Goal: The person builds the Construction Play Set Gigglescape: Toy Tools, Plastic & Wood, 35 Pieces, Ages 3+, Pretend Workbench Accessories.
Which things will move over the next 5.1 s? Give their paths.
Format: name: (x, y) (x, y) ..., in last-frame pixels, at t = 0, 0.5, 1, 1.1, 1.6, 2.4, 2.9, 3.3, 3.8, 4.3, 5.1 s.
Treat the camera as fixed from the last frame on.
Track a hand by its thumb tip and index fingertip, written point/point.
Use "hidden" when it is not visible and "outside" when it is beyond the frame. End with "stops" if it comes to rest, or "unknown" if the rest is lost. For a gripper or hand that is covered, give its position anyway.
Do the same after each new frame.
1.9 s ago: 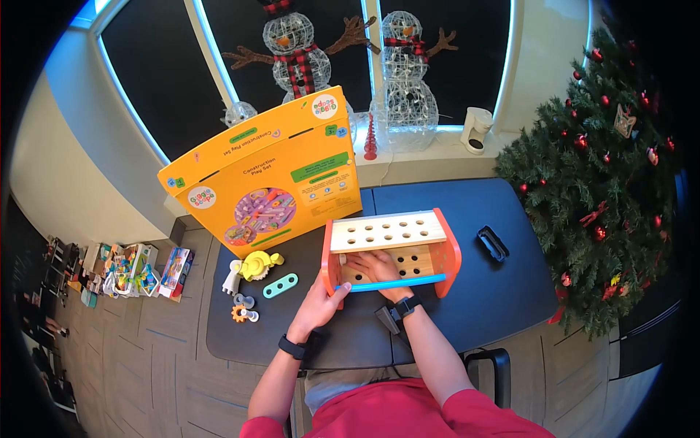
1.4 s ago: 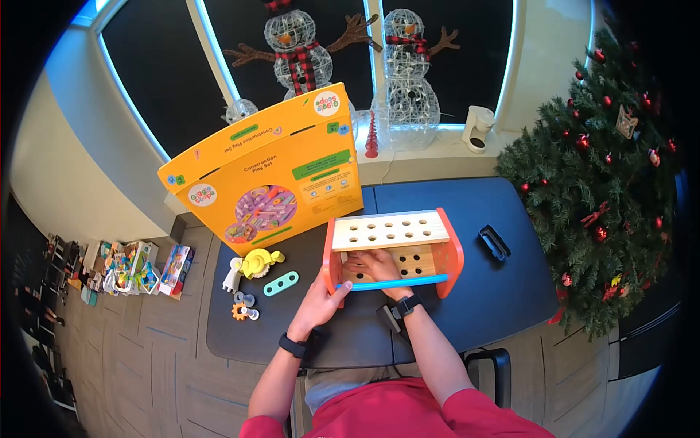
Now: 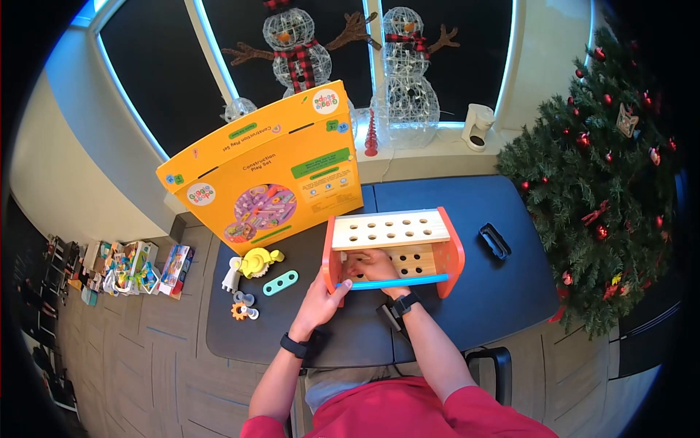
wooden toy workbench with orange sides: (393, 252) (393, 252) (393, 253) (393, 253) (394, 251) (379, 260) stops
gray toy bolt: (238, 297) (238, 297) (238, 297) (238, 297) (238, 297) (238, 297) (238, 297) (241, 290) (245, 279) (251, 265) (351, 244)
left hand: (349, 282)/(343, 266) (351, 291)/(340, 264) (349, 288)/(339, 267) (350, 289)/(338, 264) (353, 291)/(323, 241) (335, 302)/(311, 255) (234, 259)/(229, 251) (238, 289)/(239, 287) (245, 301)/(241, 297) (245, 265)/(243, 258) (315, 254)/(316, 244)
right hand: (350, 262)/(345, 255) (346, 256)/(345, 252) (346, 256)/(345, 253) (347, 258)/(347, 251) (343, 284)/(345, 247) (427, 287)/(422, 285) (492, 205)/(490, 208) (477, 236)/(478, 237) (524, 218)/(524, 222) (484, 189)/(483, 187) (371, 246)/(368, 231)

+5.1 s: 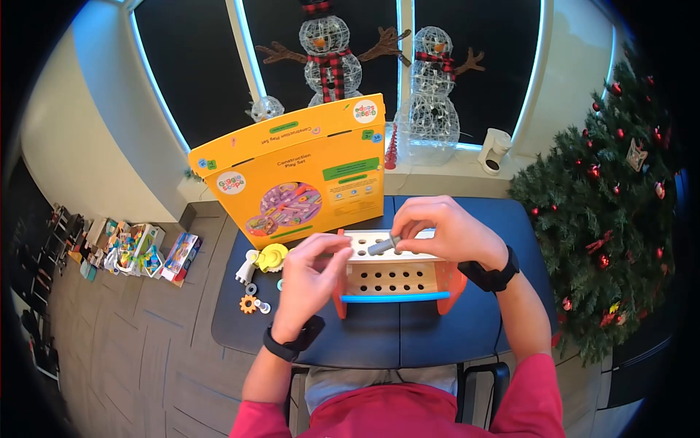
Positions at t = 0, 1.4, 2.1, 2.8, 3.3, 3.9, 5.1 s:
gray toy bolt: (384, 245) (416, 229) (411, 236) stops
gray toy nut: (250, 289) (251, 289) (242, 279) (414, 281) hidden hidden hidden
left hand: (346, 252)/(347, 242) (250, 292)/(240, 292) (255, 273)/(246, 277) (415, 280)/(413, 276) (402, 259)/(411, 260) (399, 251)/(412, 247) (387, 246)/(395, 242)
right hand: (401, 248)/(399, 234) (423, 228)/(416, 218) (414, 239)/(410, 232) stops

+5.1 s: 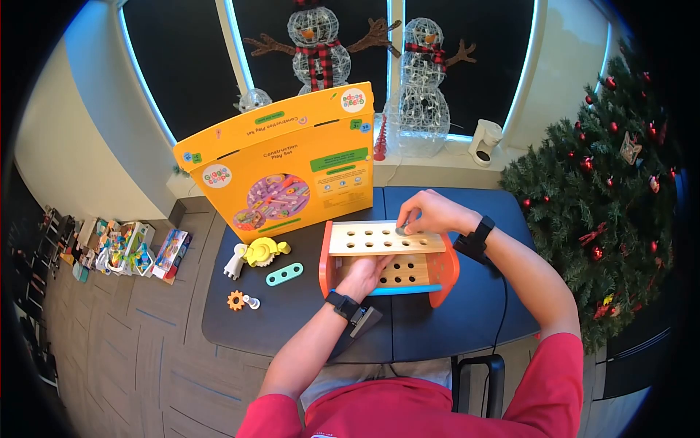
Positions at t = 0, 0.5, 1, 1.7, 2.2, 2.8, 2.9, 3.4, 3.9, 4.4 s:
left hand: (377, 238)/(385, 234) (386, 245)/(397, 245) (383, 238)/(392, 234) (396, 250)/(405, 243) (392, 248)/(395, 240) (402, 251)/(404, 243) (400, 250)/(403, 242) (394, 248)/(392, 237) (403, 254)/(402, 246) (398, 248)/(397, 239)

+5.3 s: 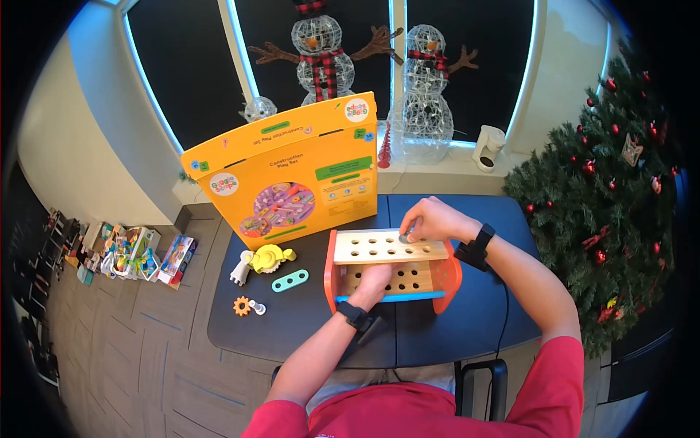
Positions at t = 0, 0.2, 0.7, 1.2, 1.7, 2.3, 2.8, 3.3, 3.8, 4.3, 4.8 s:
gray toy bolt: (404, 238) (404, 238) (404, 238) (404, 239) (404, 238) (422, 291) stops
left hand: (403, 254)/(400, 246) (406, 255)/(405, 248) (404, 259)/(399, 248) (402, 259)/(406, 248) (403, 259)/(405, 254) (318, 247)/(327, 242) (328, 247)/(332, 259) (330, 252)/(333, 249) (341, 274)/(336, 235) (346, 296)/(338, 237) (346, 304)/(338, 250)

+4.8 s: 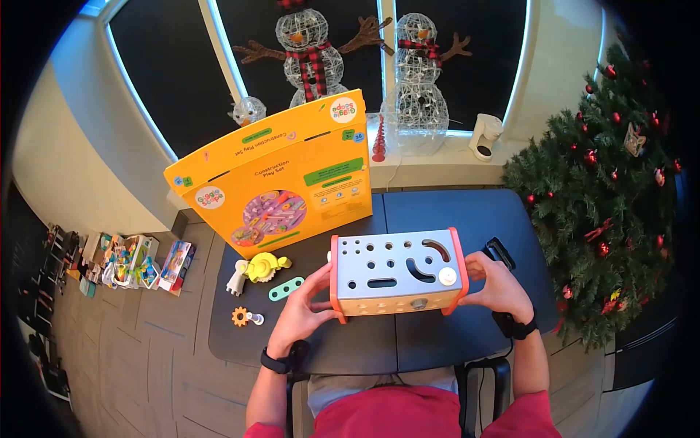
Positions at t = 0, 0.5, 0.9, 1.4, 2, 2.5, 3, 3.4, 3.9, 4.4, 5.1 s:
teal three-hole strip: (287, 289) (288, 288) (293, 286) (286, 280) (372, 287) stops
left hand: (342, 315)/(331, 260) (292, 292)/(289, 276) (289, 298)/(289, 283) (281, 292)/(285, 274) (364, 295)/(374, 267) (360, 297)/(368, 258) (357, 297)/(364, 256) (357, 298)/(364, 258) (351, 305)/(356, 260) (265, 272)/(258, 245) (241, 284)/(230, 268)
right hand: (457, 304)/(461, 267) (478, 268)/(482, 246) (470, 256)/(474, 243) (440, 275)/(441, 266) (396, 299)/(397, 280) (399, 295)/(398, 282) (399, 297)/(397, 286) (399, 297)/(397, 287) (398, 297)/(399, 285) (438, 267)/(440, 254) (456, 276)/(457, 257)

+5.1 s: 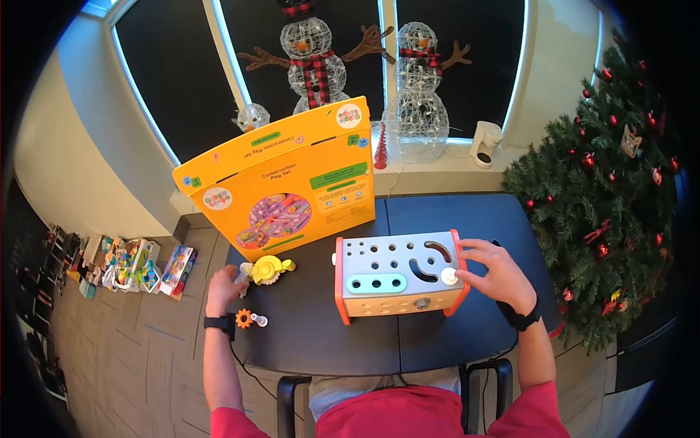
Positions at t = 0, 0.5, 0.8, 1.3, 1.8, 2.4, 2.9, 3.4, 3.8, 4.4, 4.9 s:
wooden toy workbench with orange sides: (400, 274) (400, 274) (400, 274) (400, 274) (400, 271) (401, 270) (401, 270) (402, 270) (401, 270) (404, 266) (404, 257)
yellow toy saw with white mount: (264, 270) (264, 272) (255, 257) (283, 254) (343, 233) (350, 239) (353, 250) (352, 251) (353, 252) (358, 239) (358, 239)
left hand: (245, 287)/(234, 271) (245, 285)/(236, 276) (237, 274)/(226, 265) (281, 251)/(274, 226) (349, 240)/(342, 218) (354, 240)/(350, 222) (351, 248)/(350, 231) (352, 252)/(349, 234) (350, 262)/(347, 236) (351, 288)/(349, 255) (351, 275)/(343, 248)
right hand: (458, 275)/(459, 257) (456, 287)/(458, 261) (455, 289)/(456, 262) (456, 288)/(456, 260) (457, 284)/(456, 252) (457, 282)/(459, 246) (457, 281)/(460, 248) (458, 282)/(459, 248) (454, 289)/(459, 251) (454, 281)/(460, 246) (455, 270)/(459, 232)

